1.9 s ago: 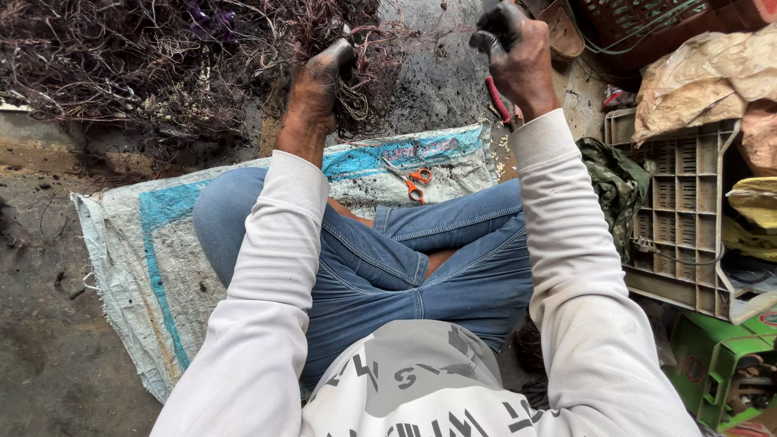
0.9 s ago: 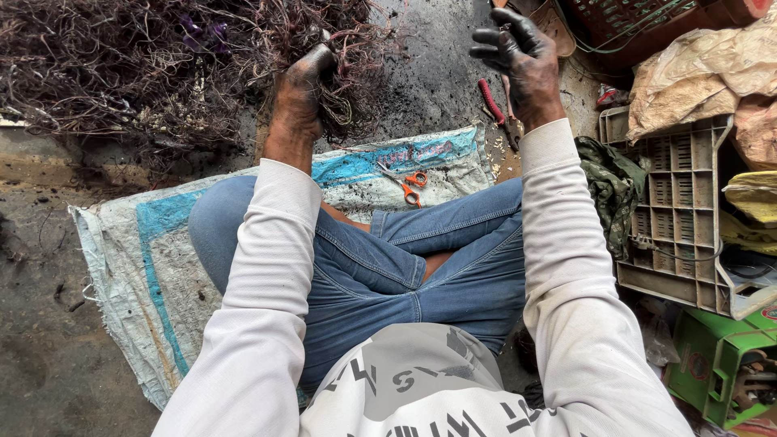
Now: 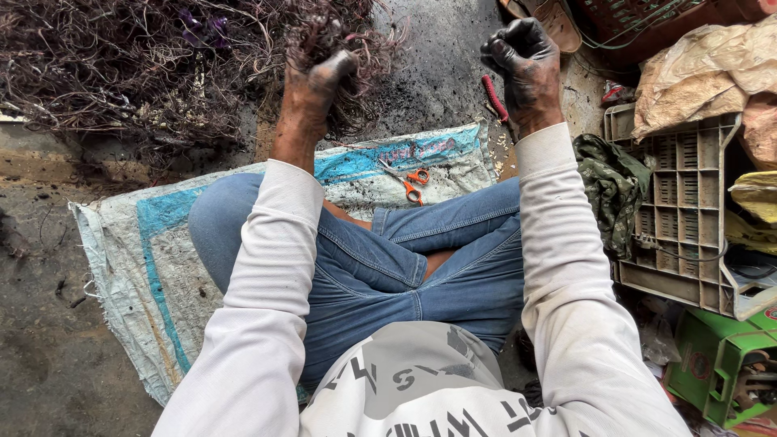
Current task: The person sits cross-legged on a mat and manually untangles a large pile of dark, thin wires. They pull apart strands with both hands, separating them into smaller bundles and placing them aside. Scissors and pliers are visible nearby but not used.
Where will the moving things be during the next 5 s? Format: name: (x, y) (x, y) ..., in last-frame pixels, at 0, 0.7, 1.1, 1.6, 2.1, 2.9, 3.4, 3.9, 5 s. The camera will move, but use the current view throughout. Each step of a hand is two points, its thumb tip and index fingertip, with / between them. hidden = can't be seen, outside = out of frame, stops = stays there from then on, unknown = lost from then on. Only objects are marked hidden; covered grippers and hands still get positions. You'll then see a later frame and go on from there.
small bundle of dark wires: (346, 63) (391, 80) (381, 73) (391, 77) (398, 82) (389, 85) (361, 79) (358, 93) (369, 95)
left hand: (351, 62)/(344, 43) (407, 84)/(400, 74) (401, 76)/(379, 60) (409, 84)/(385, 63) (412, 86)/(400, 88) (416, 86)/(409, 89) (359, 50)/(367, 42) (341, 50)/(354, 52) (370, 67)/(375, 65)
right hand: (495, 43)/(506, 36) (440, 73)/(436, 59) (425, 77)/(421, 66) (429, 74)/(422, 64) (443, 57)/(430, 66) (438, 80)/(437, 65) (513, 33)/(514, 10) (446, 57)/(443, 25) (450, 56)/(448, 47)

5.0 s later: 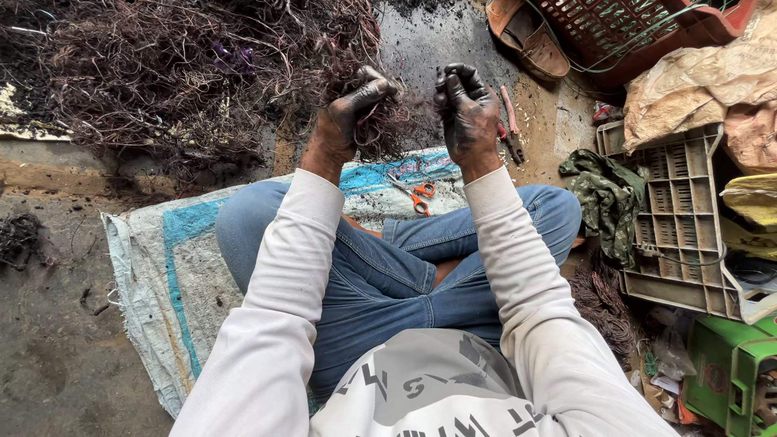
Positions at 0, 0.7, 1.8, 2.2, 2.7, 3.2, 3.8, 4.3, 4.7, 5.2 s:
left hand: (381, 86)/(384, 85) (376, 87)/(377, 84) (347, 67)/(360, 67) (351, 70)/(361, 68) (350, 69)/(362, 67) (350, 69)/(361, 68) (356, 75)/(365, 74) (346, 71)/(354, 66) (353, 74)/(365, 75) (398, 107)/(401, 92)
right hand: (451, 76)/(449, 69) (494, 67)/(454, 59) (446, 109)/(446, 89) (464, 94)/(462, 83) (420, 120)/(419, 108) (450, 112)/(456, 94) (453, 95)/(454, 91) (455, 112)/(456, 73) (414, 120)/(421, 91) (430, 100)/(431, 92)

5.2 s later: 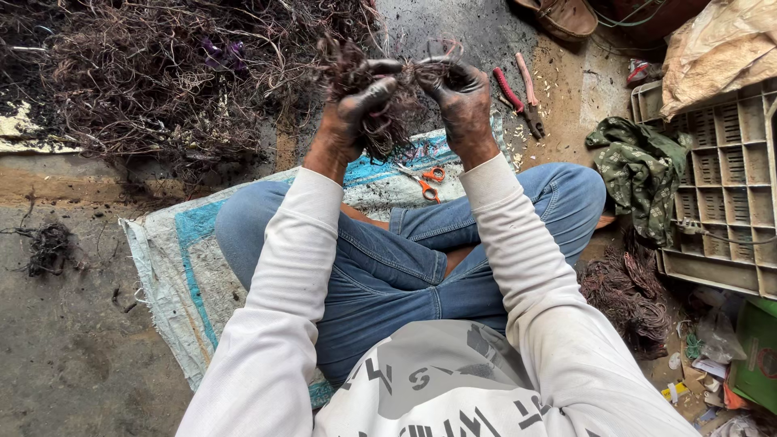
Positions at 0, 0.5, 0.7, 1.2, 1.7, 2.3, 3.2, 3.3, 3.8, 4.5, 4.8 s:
small bundle of dark wires: (379, 103) (380, 102) (379, 102) (383, 107) (385, 107) (378, 105) (364, 106) (365, 106) (371, 101) stops
left hand: (387, 90)/(391, 72) (407, 99)/(398, 91) (401, 98)/(397, 86) (406, 104)/(398, 95) (366, 80)/(381, 79) (382, 90)/(379, 77) (366, 81)/(361, 74) (366, 80)/(363, 73) (362, 77)/(367, 71) (360, 75)/(362, 71) (367, 79)/(368, 78)
right hand: (422, 79)/(423, 70) (433, 70)/(420, 66) (419, 83)/(416, 73) (434, 72)/(443, 64) (472, 70)/(453, 51) (473, 68)/(452, 58) (461, 105)/(479, 70) (449, 117)/(459, 75) (433, 117)/(459, 52) (459, 79)/(447, 84) (434, 93)/(437, 57)

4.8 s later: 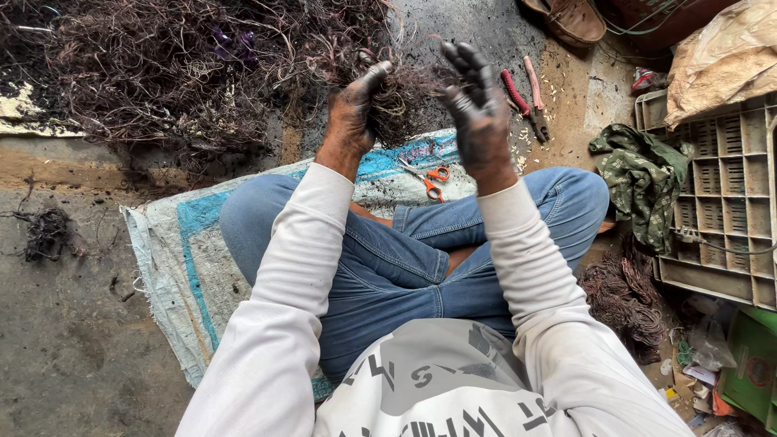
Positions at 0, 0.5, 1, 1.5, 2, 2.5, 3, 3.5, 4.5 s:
small bundle of dark wires: (388, 95) (371, 69) (396, 105) (384, 93) (400, 130) (405, 134) (413, 120) (426, 102) (429, 138)
loose tangled clump of dark wires: hidden hidden hidden hidden hidden hidden (334, 38) (320, 14) (399, 59)
left hand: (384, 71)/(385, 70) (393, 83)/(383, 59) (368, 89)/(384, 75) (375, 97)/(368, 52) (394, 96)/(400, 100) (411, 122)/(398, 114) (418, 145)/(395, 107) (425, 113)/(419, 102) (436, 130)/(423, 129)
right hand: (454, 89)/(460, 51) (402, 152)/(393, 120) (446, 40)/(422, 53) (470, 14)/outside (437, 119)/(431, 86) (429, 163)/(421, 142) (372, 62)/(372, 64) outside (511, 90)/(505, 86)

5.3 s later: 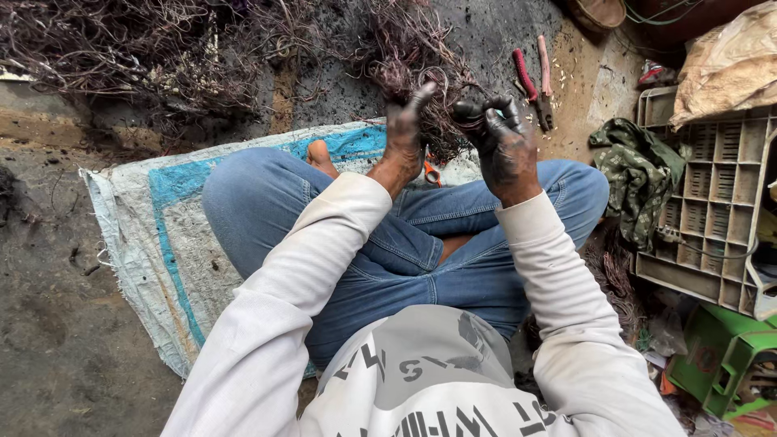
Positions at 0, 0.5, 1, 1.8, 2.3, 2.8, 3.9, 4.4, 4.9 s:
small bundle of dark wires: (435, 115) (420, 135) (426, 160) (408, 137) (406, 135) (400, 131) (394, 127) stops
loose tangled clump of dark wires: (401, 36) (394, 42) (387, 46) (379, 43) (370, 44) (373, 42) (369, 55) stops
left hand: (428, 87)/(418, 72) (436, 124)/(419, 110) (448, 162)/(436, 152) (427, 145)/(403, 142) (424, 148)/(407, 133) (420, 142)/(401, 131) (411, 138)/(384, 119) (418, 126)/(396, 117) (417, 121)/(389, 112)
right hand: (488, 113)/(487, 104) (472, 121)/(466, 115) (447, 120)/(443, 103) (458, 83)/(455, 69) (453, 69)/(453, 68) (456, 59)/(457, 57) (459, 82)/(445, 59) (441, 93)/(442, 51) (448, 77)/(442, 70)

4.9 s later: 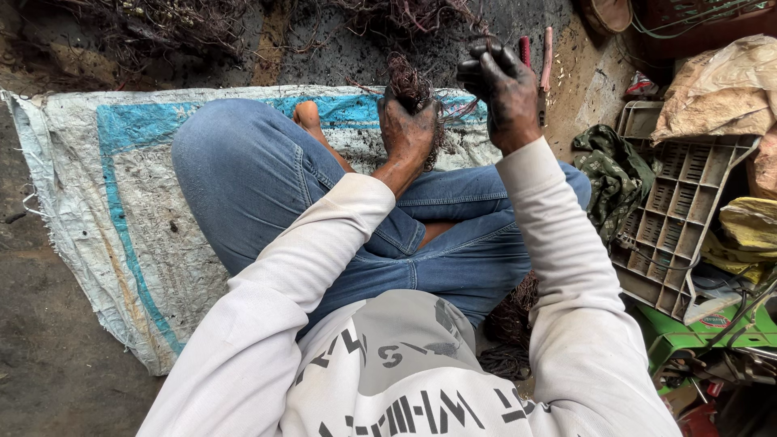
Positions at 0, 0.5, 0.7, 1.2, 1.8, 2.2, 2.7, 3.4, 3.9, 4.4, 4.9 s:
small bundle of dark wires: (415, 97) (441, 124) (437, 122) (427, 108) (450, 105) (456, 95) (501, 85) (457, 114) (499, 172) (502, 60) (474, 69)
loose tangled clump of dark wires: (403, 15) (394, 22) (395, 24) (389, 14) (384, 2) outside outside outside outside outside outside
left hand: (436, 99)/(407, 84) (455, 105)/(453, 87) (463, 110)/(459, 98) (448, 105)/(434, 94) (441, 133)/(434, 81) (459, 116)/(438, 64) (500, 93)/(503, 58) (454, 132)/(450, 111) (493, 181)/(510, 151) (511, 63)/(517, 10) (470, 88)/(468, 54)
right hand: (486, 58)/(479, 49) (466, 103)/(462, 93) (457, 130)/(459, 118) (450, 86)/(448, 63) (434, 38)/(440, 20) outside outside (527, 45)/(558, 18) (478, 73)/(484, 60) outside outside

